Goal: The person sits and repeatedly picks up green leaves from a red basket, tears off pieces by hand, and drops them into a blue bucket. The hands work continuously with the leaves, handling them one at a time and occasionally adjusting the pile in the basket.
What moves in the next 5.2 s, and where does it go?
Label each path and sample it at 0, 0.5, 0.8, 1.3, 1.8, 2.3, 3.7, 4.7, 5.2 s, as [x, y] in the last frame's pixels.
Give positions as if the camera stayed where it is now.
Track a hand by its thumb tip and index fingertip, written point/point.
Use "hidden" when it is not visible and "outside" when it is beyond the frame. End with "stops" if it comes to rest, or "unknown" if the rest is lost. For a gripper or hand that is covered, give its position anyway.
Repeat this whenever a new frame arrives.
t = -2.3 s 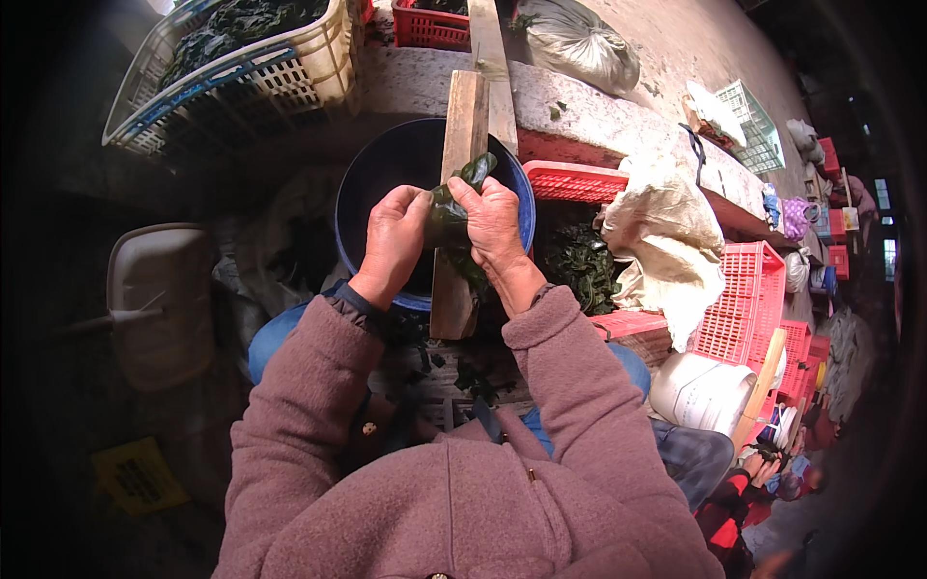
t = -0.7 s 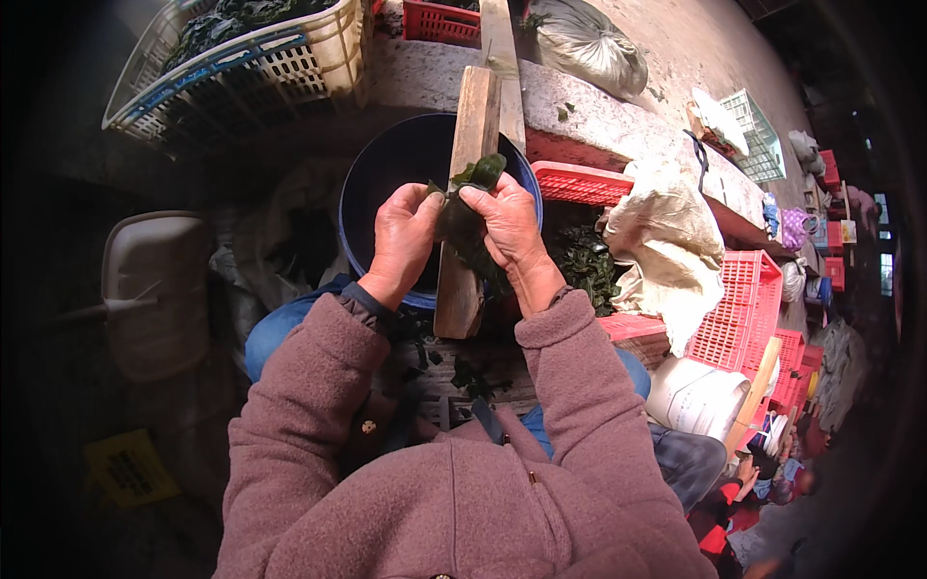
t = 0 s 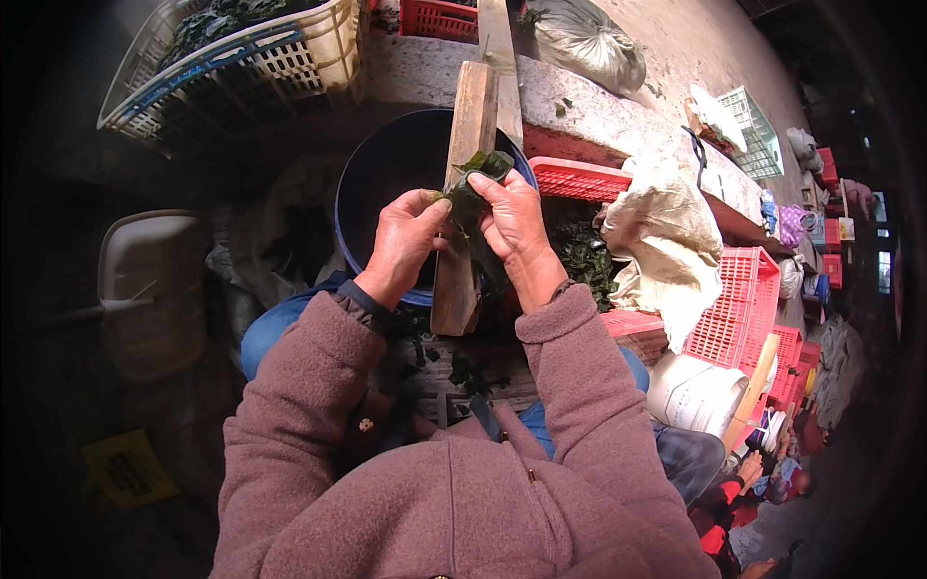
dark green seaweed leaf: [468, 198] [464, 205] [462, 202] [458, 197] [458, 202] [458, 200] [455, 196] [456, 188] [491, 191]
left hand: [447, 200]/[451, 202] [437, 196]/[441, 198] [431, 190]/[434, 193] [429, 187]/[435, 188] [427, 179]/[431, 183] [410, 183]/[410, 175] [420, 180]/[421, 178] [418, 172]/[420, 170] [415, 183]/[418, 180]
right hand: [474, 175]/[478, 165] [472, 175]/[477, 167] [475, 172]/[480, 165] [450, 190]/[454, 177] [472, 176]/[469, 170] [498, 168]/[499, 161] [453, 202]/[456, 188] [457, 184]/[457, 180] [499, 172]/[501, 171]

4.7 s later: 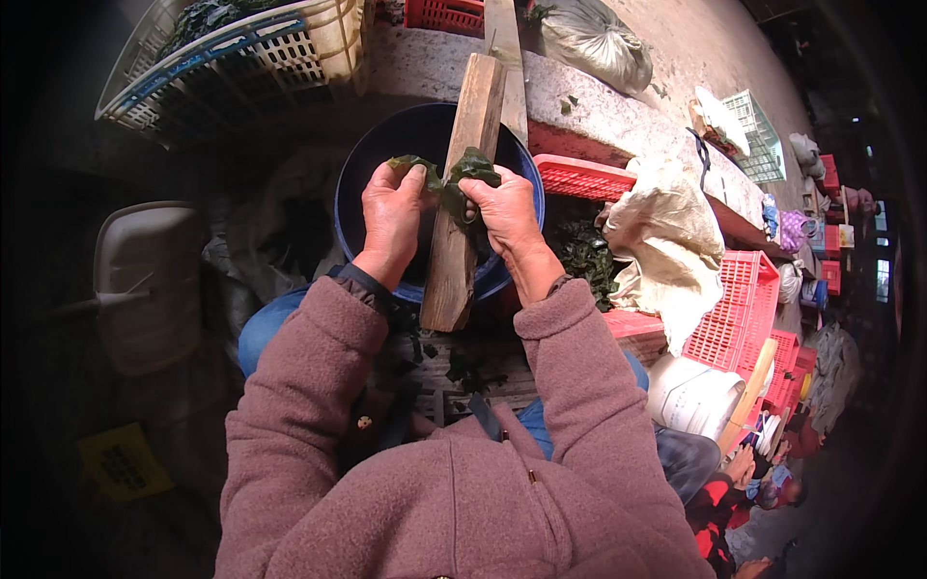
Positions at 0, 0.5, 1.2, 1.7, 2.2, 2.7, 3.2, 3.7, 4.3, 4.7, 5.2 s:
dark green seaweed leaf: [459, 184] [495, 188] [561, 227] [607, 225] [576, 250] [613, 256] [615, 258] [610, 262] [614, 257] [609, 268] [590, 270]
left hand: [420, 167]/[423, 164] [417, 178]/[421, 175] [554, 275]/[559, 239] [560, 288]/[574, 256] [583, 243]/[590, 248] [592, 253]/[596, 245] [590, 263]/[599, 249] [591, 278]/[590, 268] [575, 247]/[572, 243] [578, 245]/[585, 258] [582, 292]/[585, 294]
right hand: [460, 180]/[461, 176] [504, 168]/[506, 168] [598, 214]/[581, 200] [616, 241]/[608, 217] [572, 271]/[565, 252] [630, 245]/[627, 240] [627, 249]/[623, 247] [635, 252]/[633, 243] [645, 256]/[636, 245] [625, 265]/[607, 259] [595, 262]/[592, 257]

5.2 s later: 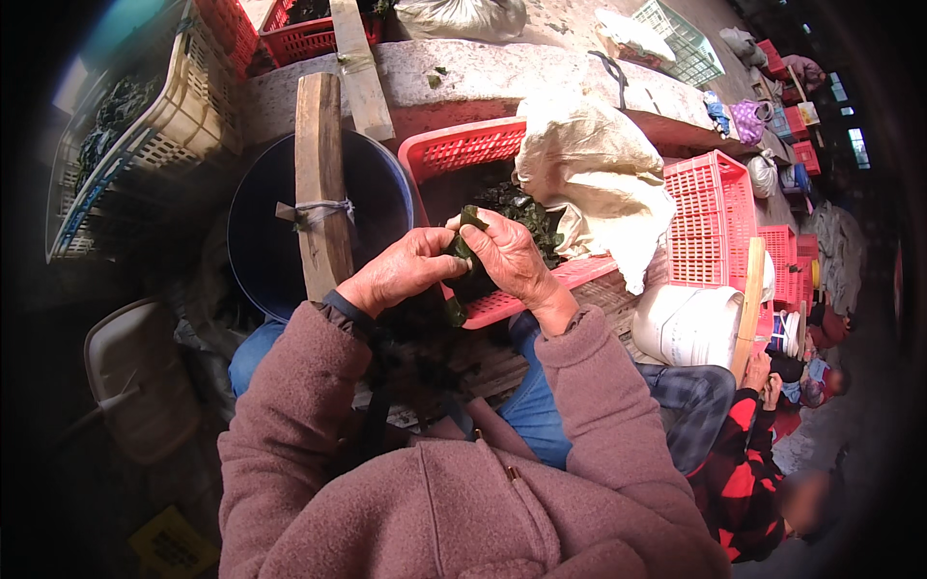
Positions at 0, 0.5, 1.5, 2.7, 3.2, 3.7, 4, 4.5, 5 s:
dark green seaweed leaf: [463, 239] [448, 244] [464, 224] [356, 258] [361, 228] [421, 201] [402, 218] [396, 228] [412, 230]
left hand: [463, 265]/[470, 265] [442, 248]/[448, 236] [415, 210]/[425, 203] [326, 269]/[328, 262] [281, 219]/[293, 223] [392, 269]/[418, 279] [380, 225]/[399, 202] [364, 203]/[370, 183] [408, 215]/[424, 207]
right hand: [462, 229]/[461, 224] [455, 236]/[456, 247] [487, 204]/[480, 221] [368, 259]/[367, 255] [343, 185]/[341, 196] [472, 157]/[453, 157] [470, 188]/[453, 193] [461, 218]/[452, 237] [414, 250]/[419, 221]

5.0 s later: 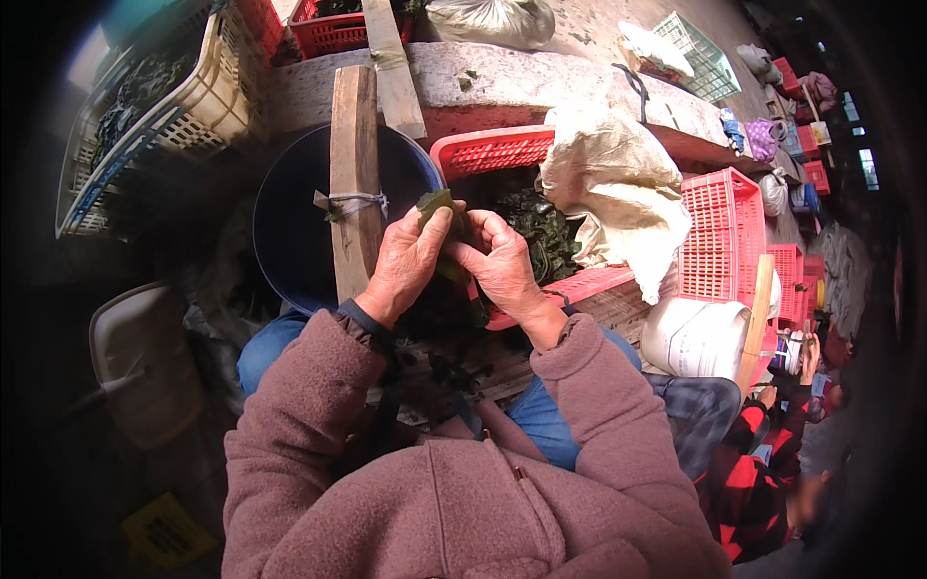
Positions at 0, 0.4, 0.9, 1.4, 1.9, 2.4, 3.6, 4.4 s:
dark green seaweed leaf: [448, 229] [460, 225] [470, 213] [473, 227] [468, 218] [474, 225] [442, 243] [464, 260]
left hand: [446, 214]/[461, 207] [418, 197]/[433, 198] [460, 226]/[464, 211] [458, 241]/[462, 230] [473, 243]/[476, 229] [460, 255]/[467, 231] [415, 206]/[430, 216] [472, 261]/[476, 269]
right hand: [448, 249]/[454, 220] [473, 224]/[461, 216] [486, 217]/[472, 199] [490, 213]/[481, 204] [476, 222]/[471, 214] [470, 229]/[469, 246] [492, 232]/[477, 235] [463, 255]/[457, 244]

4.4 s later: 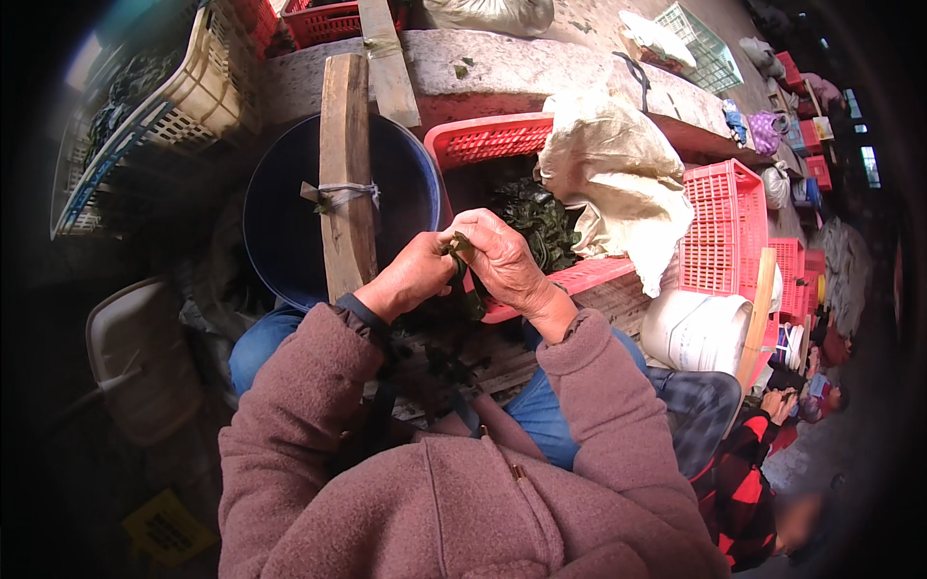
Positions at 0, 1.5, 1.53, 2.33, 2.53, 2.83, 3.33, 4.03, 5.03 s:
dark green seaweed leaf: [458, 252] [454, 248] [455, 248] [460, 242] [459, 235] [459, 222] [466, 265] hidden hidden
left hand: [467, 252]/[471, 261] [445, 259]/[452, 243] [445, 259]/[452, 244] [437, 244]/[461, 219] [436, 230]/[447, 210] [419, 226]/[430, 212] [460, 274]/[456, 260] [446, 341]/[459, 314] [463, 338]/[464, 320]
right hand: [457, 246]/[451, 235] [463, 254]/[456, 247] [464, 253]/[457, 244] [477, 236]/[462, 238] [480, 238]/[472, 249] [506, 229]/[491, 231] [486, 254]/[477, 270] [530, 242]/[529, 250] [520, 188]/[513, 184]

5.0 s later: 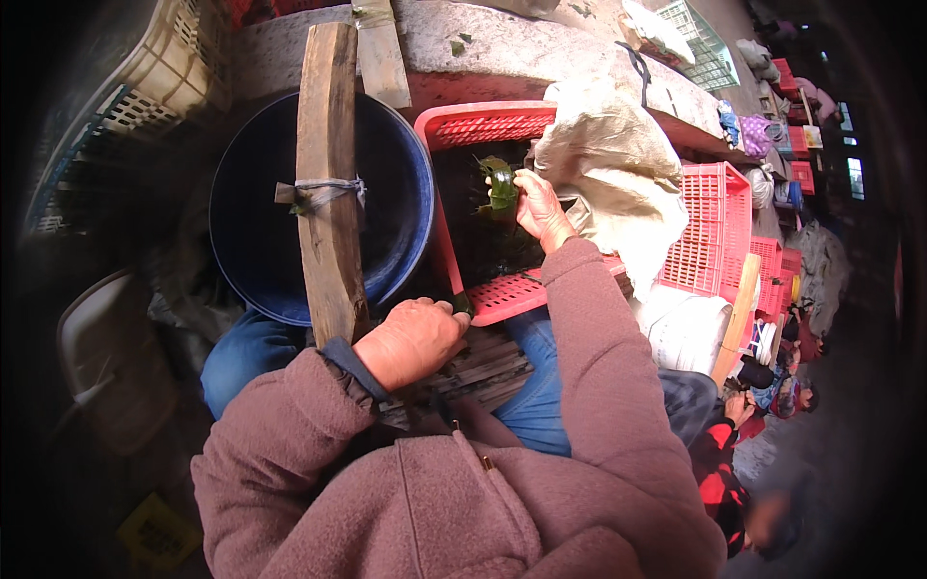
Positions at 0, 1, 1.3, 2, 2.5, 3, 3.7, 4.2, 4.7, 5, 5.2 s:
long green seaweed strip: [498, 188] [644, 180] [684, 198] [710, 190] [553, 211] [503, 200] [500, 210] [506, 212] [514, 206] [566, 220] [615, 221]
left hand: [453, 346]/[454, 327] [455, 310]/[450, 297] [457, 309]/[454, 293] [519, 262]/[521, 246] [444, 160]/[458, 161] [477, 187]/[494, 176] [493, 237]/[502, 205] [508, 228]/[505, 217] [463, 218]/[475, 211] [456, 205]/[465, 199] [456, 205]/[465, 199]
right hand: [514, 180]/[506, 175] [745, 133]/[732, 123] [776, 126]/[763, 121] [770, 178]/[742, 160] [635, 271]/[612, 248] [540, 239]/[546, 216] [512, 232]/[507, 223] [525, 224]/[510, 214] [567, 214]/[547, 202] [679, 206]/[659, 184] [752, 216]/[745, 191]

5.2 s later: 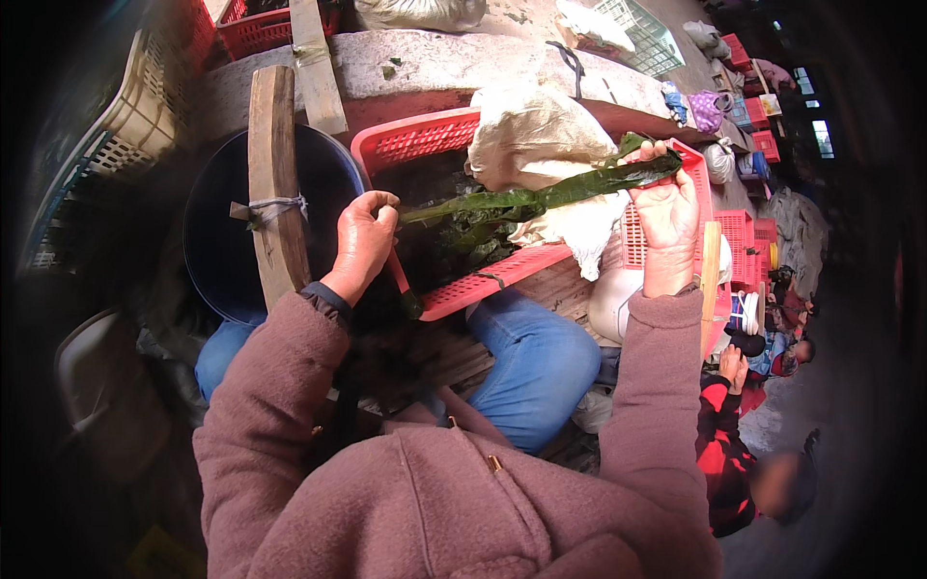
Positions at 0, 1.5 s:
long green seaweed strip: [533, 198] [456, 210]
left hand: [390, 210]/[398, 204] [438, 225]/[457, 216]
right hand: [678, 169]/[663, 145] [497, 202]/[477, 192]

